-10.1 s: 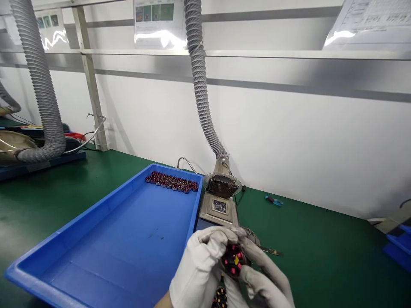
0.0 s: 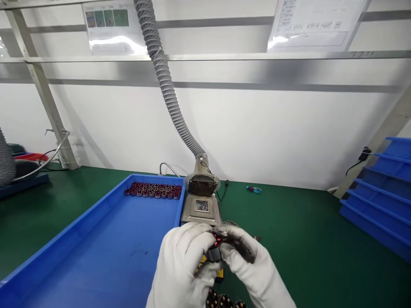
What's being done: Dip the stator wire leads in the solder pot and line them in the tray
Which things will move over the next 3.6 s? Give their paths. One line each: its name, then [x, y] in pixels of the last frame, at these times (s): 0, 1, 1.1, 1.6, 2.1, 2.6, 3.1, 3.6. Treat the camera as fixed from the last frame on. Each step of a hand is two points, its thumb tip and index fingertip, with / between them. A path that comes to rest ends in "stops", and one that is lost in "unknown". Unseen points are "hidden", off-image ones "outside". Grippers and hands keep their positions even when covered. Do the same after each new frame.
round stator with red windings: [215, 247] [213, 253] [208, 253] [206, 253] [201, 254] [204, 253] [197, 259] [197, 263]
left hand: [210, 256]/[215, 238] [213, 273]/[216, 250] [205, 272]/[211, 258] [192, 259]/[202, 253] [179, 248]/[186, 247] [187, 256]/[191, 234] [168, 239]/[169, 233] [165, 248]/[165, 247]
right hand: [221, 242]/[220, 231] [216, 252]/[208, 235] [211, 254]/[205, 236] [215, 249]/[211, 237] [213, 243]/[205, 239] [220, 251]/[210, 247] [211, 255]/[198, 245] [212, 261]/[197, 240]

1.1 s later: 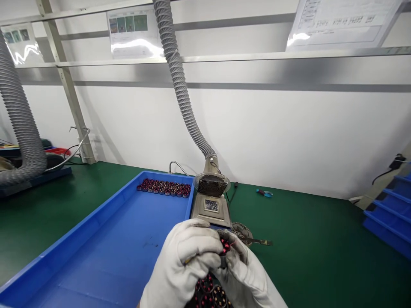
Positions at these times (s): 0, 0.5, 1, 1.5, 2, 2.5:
round stator with red windings: [223, 249] [220, 249] [215, 250] [218, 248] [212, 254] [212, 258]
left hand: [223, 264]/[226, 254] [206, 253]/[217, 248] [195, 241]/[202, 241] [202, 249]/[207, 229] [184, 232]/[186, 227] [182, 240]/[184, 239]
right hand: [225, 251]/[218, 233] [228, 247]/[223, 235] [225, 241]/[217, 237] [235, 249]/[225, 243] [226, 251]/[213, 240] [227, 257]/[211, 236]

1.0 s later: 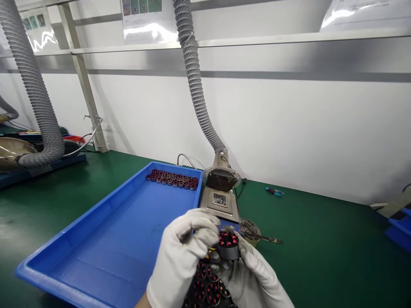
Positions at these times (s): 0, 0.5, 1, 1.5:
left hand: [209, 233]/[218, 234] [216, 242]/[222, 223] [198, 223]/[201, 218] [196, 231]/[200, 230]
right hand: [237, 236]/[228, 231] [252, 245]/[241, 239] [243, 246]/[228, 234] [243, 252]/[224, 230]

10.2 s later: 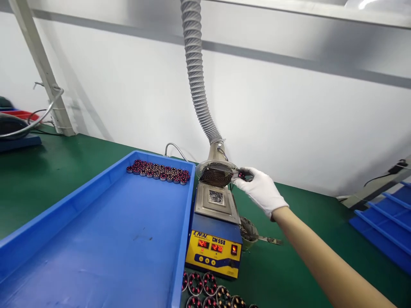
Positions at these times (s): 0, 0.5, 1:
round stator with red windings: [245, 175] [234, 241] [187, 291]
right hand: [233, 177]/[233, 171] [237, 216]/[224, 231] [181, 247]/[189, 286]

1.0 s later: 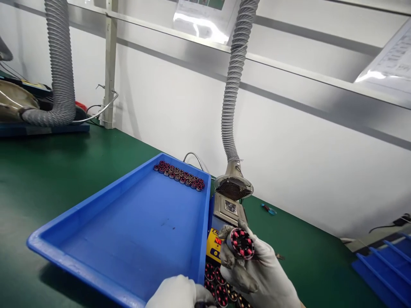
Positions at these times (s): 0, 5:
round stator with red windings: [241, 244] [200, 192]
right hand: [239, 220]/[240, 244] [174, 193]/[178, 191]

